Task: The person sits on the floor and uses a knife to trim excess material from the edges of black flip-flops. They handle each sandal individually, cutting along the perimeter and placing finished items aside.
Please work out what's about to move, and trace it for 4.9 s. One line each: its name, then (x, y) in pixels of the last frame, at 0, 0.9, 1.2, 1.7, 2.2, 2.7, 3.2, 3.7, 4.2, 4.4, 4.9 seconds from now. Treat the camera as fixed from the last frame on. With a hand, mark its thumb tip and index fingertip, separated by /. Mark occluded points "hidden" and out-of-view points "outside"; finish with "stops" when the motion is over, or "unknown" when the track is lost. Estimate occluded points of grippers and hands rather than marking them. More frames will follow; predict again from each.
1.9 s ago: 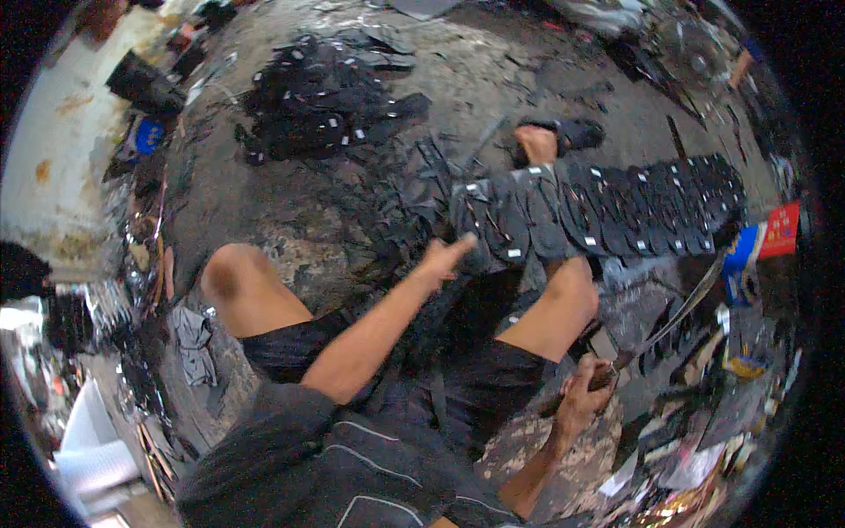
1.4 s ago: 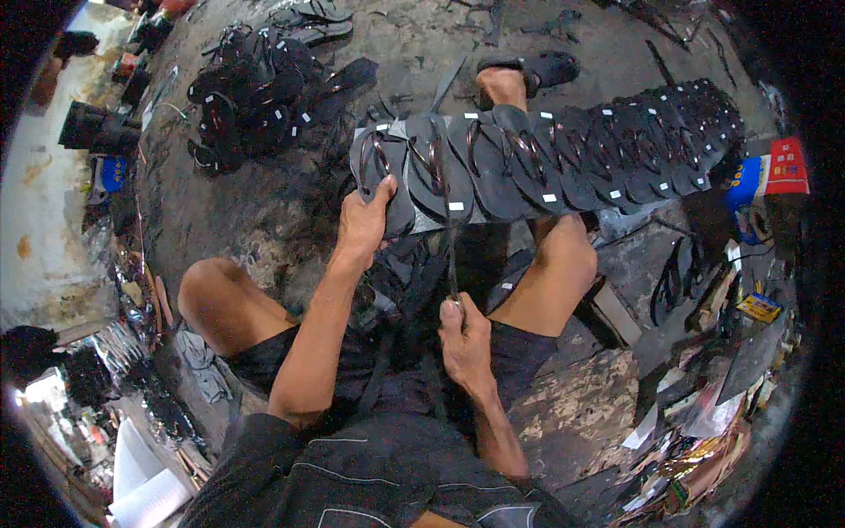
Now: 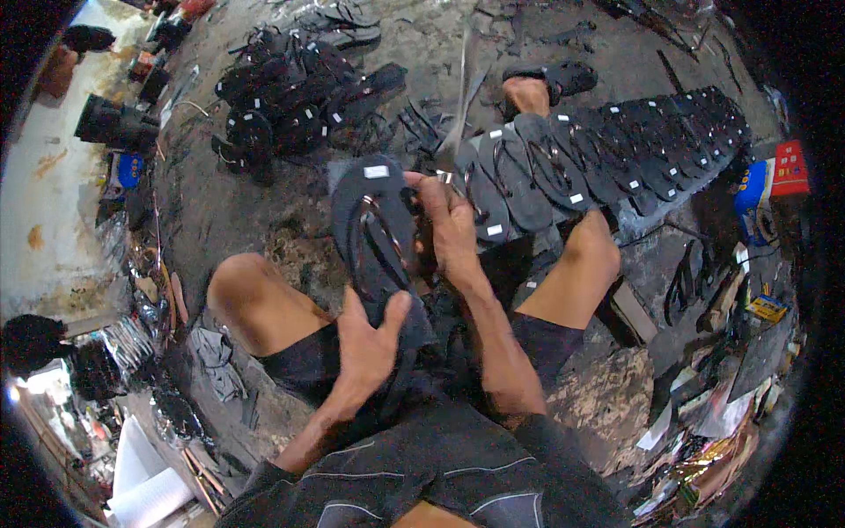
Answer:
long-bladed knife: (462, 112) (384, 289) (308, 265) (425, 252) (380, 230) (345, 251) (279, 205) (406, 112) (402, 313) (344, 267) (373, 265)
black flip-flop: (376, 244) (363, 369) (358, 352) (312, 228) (349, 274) (324, 281) (324, 282) (381, 323) (366, 374) (357, 362) (268, 115)
left hand: (403, 295)/(371, 267) (358, 320)/(361, 305) (362, 307)/(360, 292) (344, 256)/(341, 236) (400, 323)/(383, 283) (350, 322)/(349, 306) (352, 340)/(353, 322) (343, 265)/(342, 245) (343, 302)/(349, 282) (353, 309)/(350, 281) (302, 251)/(313, 233)
right hand: (427, 184)/(408, 196) (455, 359)/(466, 355) (382, 265)/(404, 274) (478, 354)/(475, 342) (459, 312)/(470, 304) (413, 337)/(419, 328) (377, 236)/(387, 237) (414, 266)/(414, 241) (459, 376)/(467, 370) (439, 322)/(449, 309) (494, 204)/(478, 198)

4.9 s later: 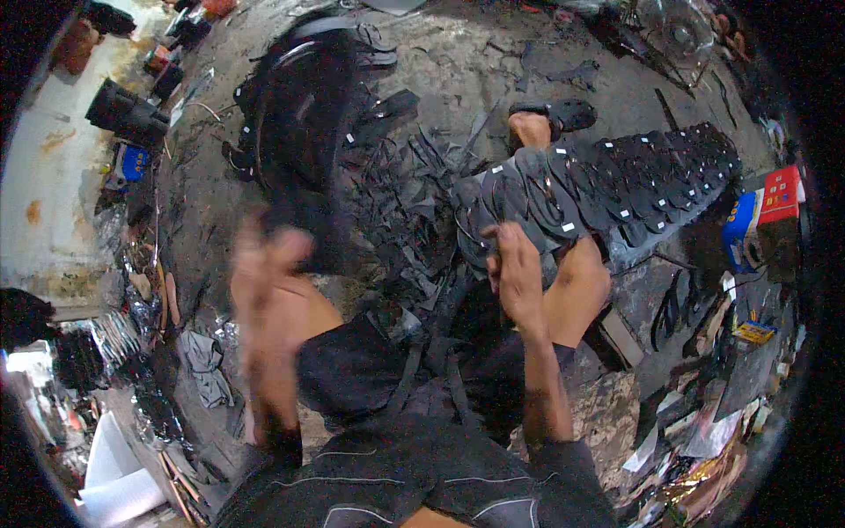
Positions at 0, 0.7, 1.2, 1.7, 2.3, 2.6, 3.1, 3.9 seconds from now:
long-bladed knife: (384, 281) (422, 280) (527, 253) (605, 231) (455, 283) (453, 261) (439, 266) (406, 277)
sheet of joined black flip-flops: (574, 187) (574, 187) (574, 187) (559, 187) (544, 189) (544, 189) (545, 192) (541, 196)
black flip-flop: (306, 132) (362, 292) (311, 182) hidden hidden hidden hidden hidden
black flip-flop: (475, 218) (475, 218) (475, 218) (462, 210) (436, 193) (442, 193) (452, 204) (332, 409)
black flip-flop: (510, 198) (510, 198) (510, 198) (502, 200) (473, 195) (472, 197) (471, 204) (468, 241)
black flip-flop: (547, 195) (547, 195) (547, 195) (541, 188) (515, 189) (512, 190) (513, 196) (500, 216)
left hand: (327, 259)/(337, 245) (389, 324)/(382, 296) (320, 231)/(328, 212) (489, 225)/(449, 222) (432, 217)/(412, 214) (433, 221)/(420, 215) (431, 231)/(420, 227) (324, 291)/(347, 292)
right hand: (496, 230)/(481, 225) (484, 354)/(497, 348) (513, 313)/(495, 324) (552, 311)/(538, 311) (446, 308)/(453, 312) (447, 263)/(453, 275) (420, 239)/(431, 223) (462, 370)/(457, 362)

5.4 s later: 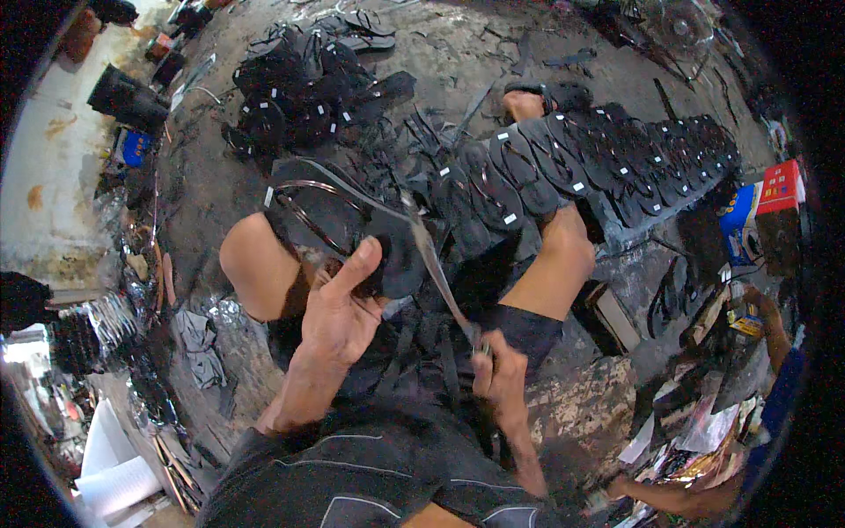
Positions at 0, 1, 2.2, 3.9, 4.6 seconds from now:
long-bladed knife: (438, 275) (358, 254) (400, 342) (330, 262) (643, 318)
black flip-flop: (341, 224) (334, 239) (339, 348) (330, 282) hidden
left hand: (361, 250)/(366, 227) (325, 266)/(332, 262) (327, 292)/(336, 289) (366, 342)/(353, 299) (438, 208)/(439, 218)
right hand: (469, 352)/(478, 350) (407, 324)/(419, 316) (455, 403)/(460, 396) (408, 308)/(414, 299) (620, 343)/(621, 337)

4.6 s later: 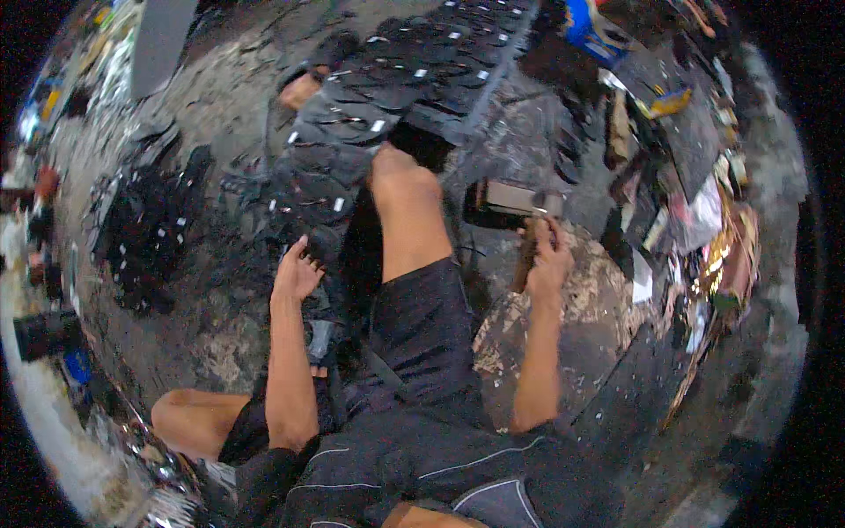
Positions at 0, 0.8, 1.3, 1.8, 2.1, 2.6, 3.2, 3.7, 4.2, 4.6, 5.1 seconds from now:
long-bladed knife: (549, 185) (547, 243) (552, 188) (463, 233) (292, 255) (310, 270) (266, 221) (224, 169) (284, 292) (334, 369) (226, 223)
sheet of joined black flip-flops: (343, 125) (342, 121) (338, 123) (315, 154) (296, 164) (299, 166) (305, 157) (318, 153) stops
black flip-flop: (297, 227) (281, 218) (273, 220) (225, 235) (216, 243) (220, 241) (228, 249) (201, 316) (213, 432) (243, 436) (199, 390)
black flip-flop: (310, 191) (299, 183) (299, 181) (265, 197) (255, 206) (264, 207) (272, 209) (291, 229) stops
left hand: (297, 234)/(308, 239) (278, 215)/(289, 218) (295, 214)/(295, 234) (248, 226)/(255, 246) (239, 239)/(254, 249) (245, 241)/(254, 252) (250, 244)/(265, 255) (246, 340)/(239, 325) (202, 347)/(210, 336) (222, 386)/(233, 374) (189, 352)/(198, 340)
right hand: (542, 224)/(542, 216) (538, 277)/(550, 270) (529, 259)/(534, 242) (443, 262)/(442, 251) (323, 297)/(341, 306) (311, 288)/(336, 295) (302, 247)/(295, 230) (221, 263)/(227, 276) (281, 303)/(281, 281) (416, 403)/(415, 393) (249, 252)/(261, 267)

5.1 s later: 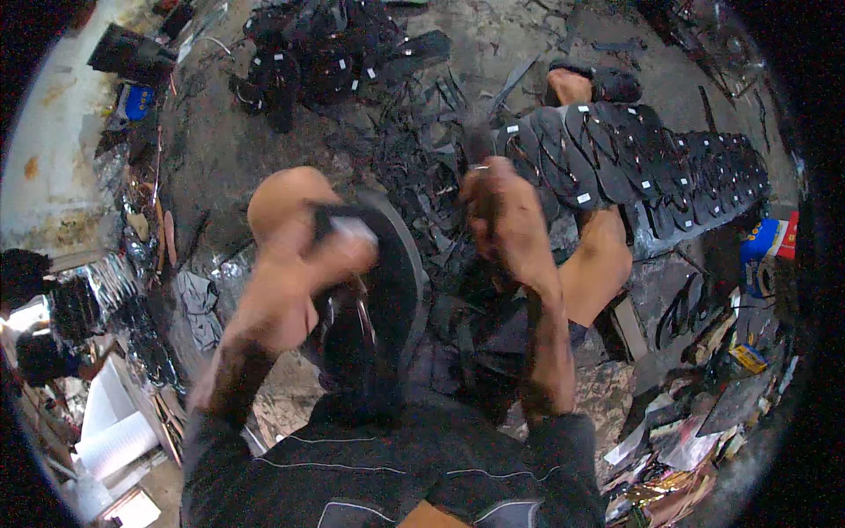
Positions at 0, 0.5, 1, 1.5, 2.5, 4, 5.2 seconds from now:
long-bladed knife: (478, 139) (463, 283) (372, 178) (364, 192) (417, 312) (421, 248) (504, 245)
sheet of joined black flip-flops: (581, 156) (581, 156) (581, 156) (581, 156) (581, 156) (581, 156) (554, 149)
black flip-flop: (370, 304) (373, 209) (358, 219) (359, 250) (371, 345) (343, 237) hidden
black flip-flop: (487, 185) (487, 185) (487, 185) (487, 185) (487, 185) (487, 185) (432, 132)
left hand: (355, 230)/(356, 217) (408, 239)/(403, 219) (396, 304)/(380, 263) (366, 301)/(372, 284) (341, 261)/(359, 247) (387, 279)/(377, 238) (450, 156)/(419, 155)
right hand: (484, 188)/(467, 204) (489, 377)/(488, 369) (442, 273)/(444, 277) (427, 286)/(433, 284) (462, 385)/(468, 377) (483, 332)/(493, 323) (494, 285)/(492, 295)

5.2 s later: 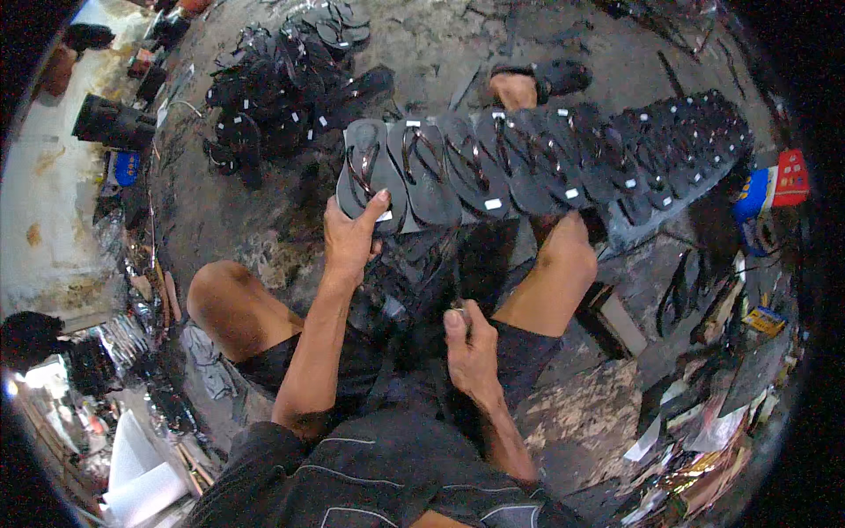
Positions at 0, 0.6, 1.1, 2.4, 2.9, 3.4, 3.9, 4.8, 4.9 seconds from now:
long-bladed knife: (458, 271) (427, 246) hidden (389, 332) (306, 239) (404, 308) (312, 268) (377, 232) (377, 340)
sheet of joined black flip-flops: (488, 165) (490, 163) (532, 162) (498, 173) stops
black flip-flop: (370, 174) (375, 176) (404, 179) (296, 392) (328, 353) (253, 285) (298, 301) (297, 367) (310, 389)
left hand: (390, 194)/(367, 196) (387, 204)/(372, 195) (405, 198)/(399, 199) (291, 322)/(307, 298) (325, 306)/(315, 267) (286, 271)/(296, 249) (335, 337)/(320, 299) (282, 288)/(299, 283) (280, 302)/(298, 297)
right hand: (451, 312)/(455, 321) (415, 244)/(424, 255) (419, 234)/(419, 213) (436, 404)/(445, 398) (350, 235)/(364, 243) (436, 393)/(440, 380) (393, 334)/(403, 327) (418, 344)/(405, 325) (444, 404)/(440, 392)

